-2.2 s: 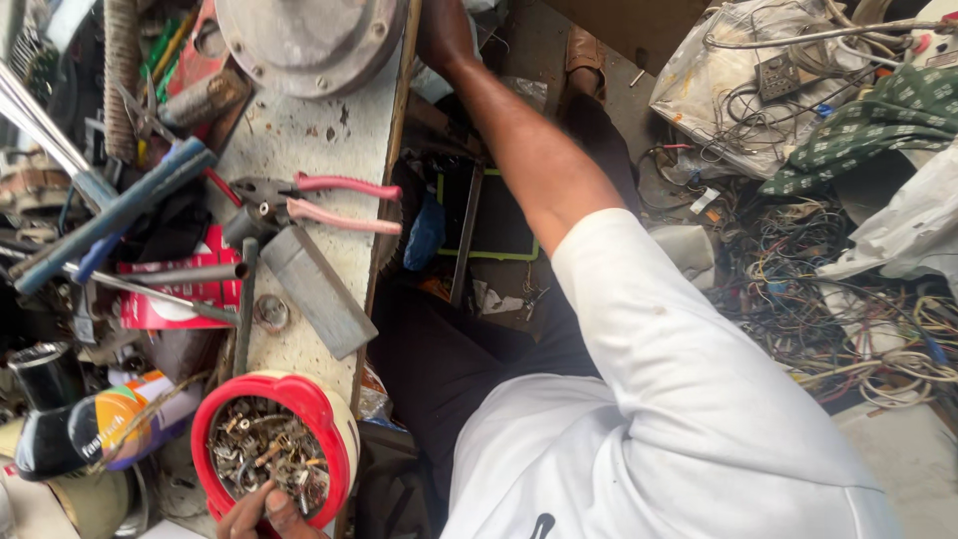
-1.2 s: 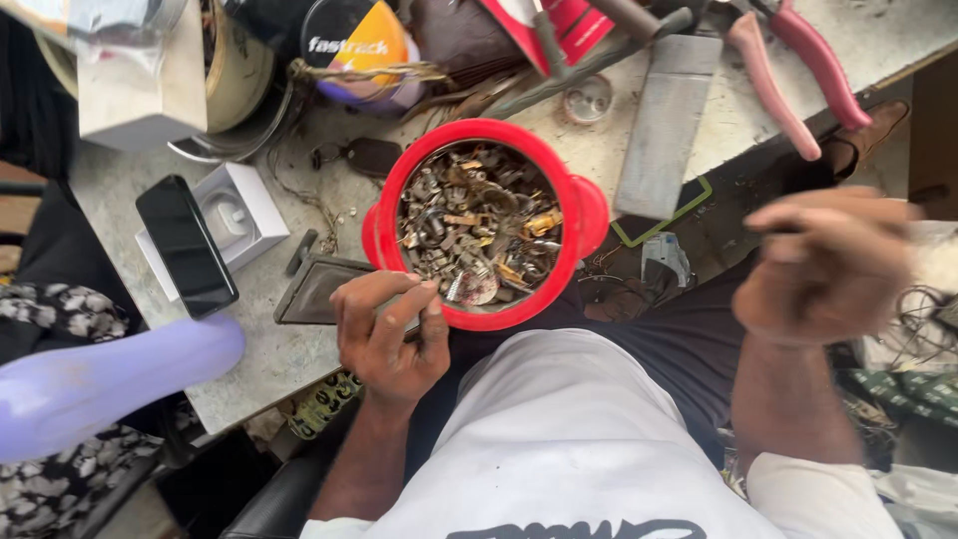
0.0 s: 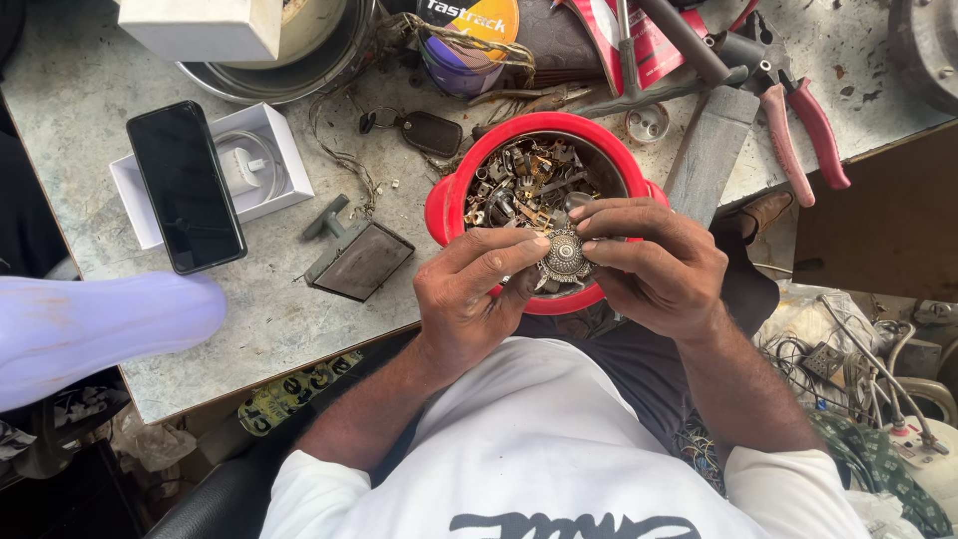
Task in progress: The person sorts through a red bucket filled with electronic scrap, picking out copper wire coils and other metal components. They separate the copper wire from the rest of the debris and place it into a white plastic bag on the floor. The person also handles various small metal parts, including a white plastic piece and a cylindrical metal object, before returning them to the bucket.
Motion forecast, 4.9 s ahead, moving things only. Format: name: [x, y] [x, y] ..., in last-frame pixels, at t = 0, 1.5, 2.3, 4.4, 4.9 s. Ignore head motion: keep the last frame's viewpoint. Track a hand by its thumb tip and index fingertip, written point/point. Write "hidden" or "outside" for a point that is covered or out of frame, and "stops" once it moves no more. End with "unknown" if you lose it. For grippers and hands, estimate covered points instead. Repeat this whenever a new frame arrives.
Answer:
red bucket of metal scrap: [542, 213] [542, 213] [542, 213] [585, 187] [558, 206]
round ornate metal watch case: [563, 252] [573, 252] [653, 262] hidden hidden
left hand: [547, 269]/[545, 246] [563, 286]/[548, 249] [592, 292]/[582, 275] [577, 266]/[565, 230] [519, 239]/[502, 194]
right hand: [580, 255]/[590, 246] [621, 254]/[608, 228] [671, 271]/[687, 241] outside [626, 195]/[605, 172]

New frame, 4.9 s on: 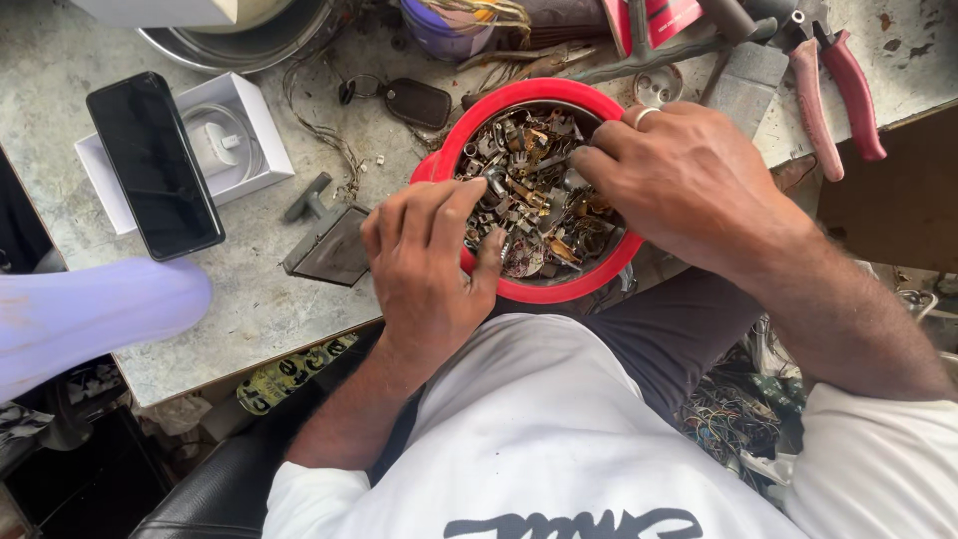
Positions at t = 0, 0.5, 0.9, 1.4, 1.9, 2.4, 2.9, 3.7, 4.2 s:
small metal clasp: hidden hidden hidden [597, 202] [615, 195] [591, 195] [598, 203] [595, 195] [616, 197]
left hand: [498, 231]/[478, 184] [528, 261]/[506, 217] [529, 258]/[526, 234] [516, 244]/[515, 225] [532, 234]/[536, 207] [545, 223]/[537, 184] [542, 218]/[535, 158] [543, 215]/[534, 212] [551, 222]/[541, 218]
right hand: [615, 181]/[593, 156] [612, 183]/[593, 158] [584, 228]/[577, 199] [608, 211]/[614, 179] [606, 214]/[629, 180] [600, 211]/[601, 174] [610, 214]/[601, 180] [618, 221]/[607, 176] [611, 228]/[609, 164]

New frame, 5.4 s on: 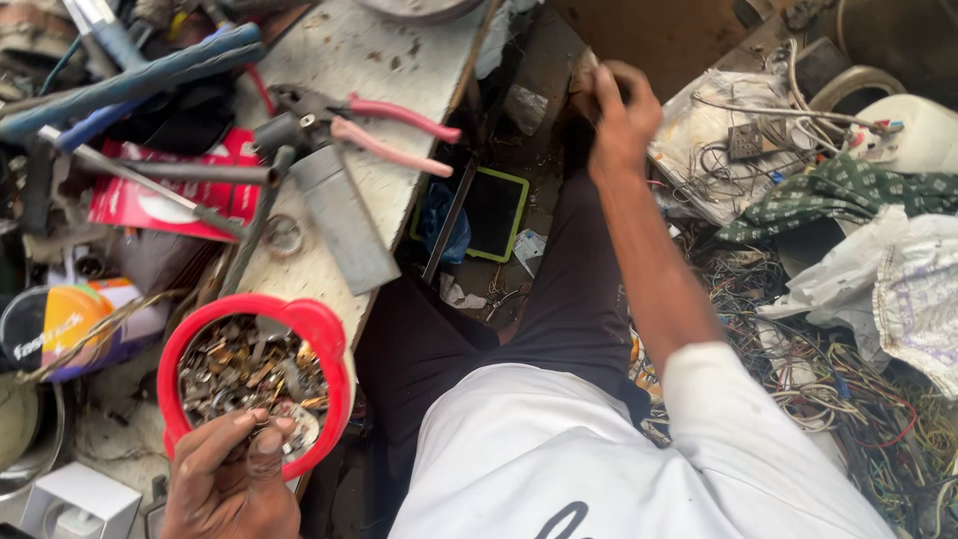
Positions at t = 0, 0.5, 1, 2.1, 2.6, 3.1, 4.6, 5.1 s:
small silver watch band link: [262, 427] [294, 379] [269, 397] [252, 482] [246, 494] [233, 491] hidden hidden
dark tarnished metal piece: hidden hidden hidden hidden hidden hidden [271, 319] [251, 322]
left hand: [271, 429]/[255, 427] [310, 394]/[287, 378] [270, 413]/[238, 389] [270, 490]/[240, 484] [264, 503]/[238, 493] [248, 502]/[218, 487] [302, 507]/[285, 531] outside
right hand: [601, 74]/[601, 71] [578, 23]/[573, 21] [557, 129]/[546, 128] [266, 332]/[233, 339] [277, 348]/[258, 335] [287, 362]/[242, 344] [286, 314]/[257, 306] outside

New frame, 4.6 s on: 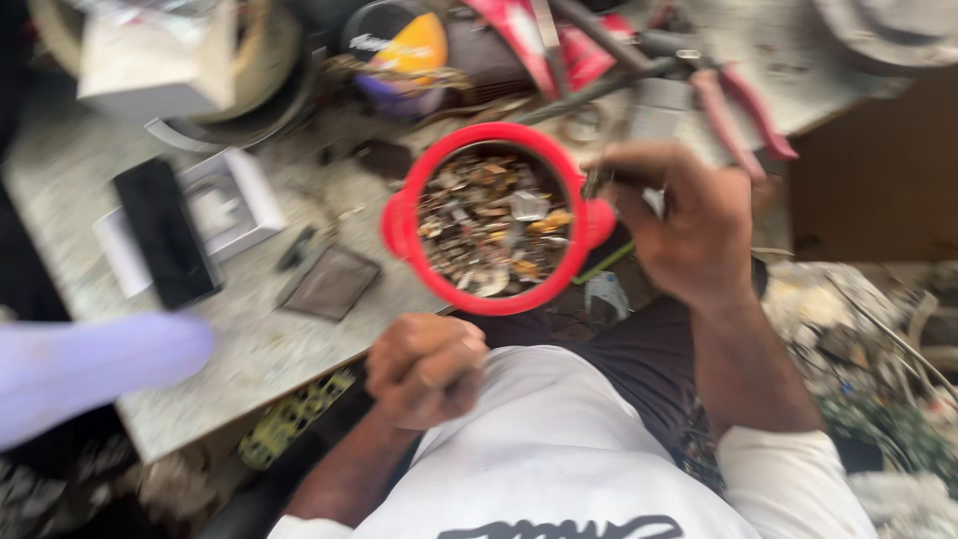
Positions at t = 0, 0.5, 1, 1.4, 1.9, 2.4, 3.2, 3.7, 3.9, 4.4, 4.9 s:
dark tarnished metal piece: [596, 180] [585, 169] [574, 158] [564, 149] hidden hidden hidden hidden hidden hidden hidden
bunch of small metal bits: hidden hidden hidden hidden hidden [446, 200] [427, 184] [420, 182] [388, 200] [435, 217] [478, 233]
shiny silver buckle piece: hidden hidden hidden hidden hidden hidden hidden hidden hidden [524, 197] outside
left hand: [481, 337]/[475, 344] [438, 436]/[433, 445] [409, 414]/[383, 422] [461, 230]/[448, 208] [466, 192]/[464, 182] [456, 211]/[442, 182] [436, 191]/[435, 168] [417, 190]/[417, 173] [398, 200]/[412, 185] [505, 220]/[498, 206] [478, 238]/[497, 231]
right hand: [603, 186]/[608, 162] [346, 327]/[304, 302] [357, 322]/[316, 293] [569, 146]/[560, 122] [499, 180]/[490, 151] [518, 187]/[503, 165] [496, 169]/[489, 155] [506, 184]/[502, 163] [507, 174]/[513, 164] [540, 191]/[547, 180] [936, 170]/[944, 171]

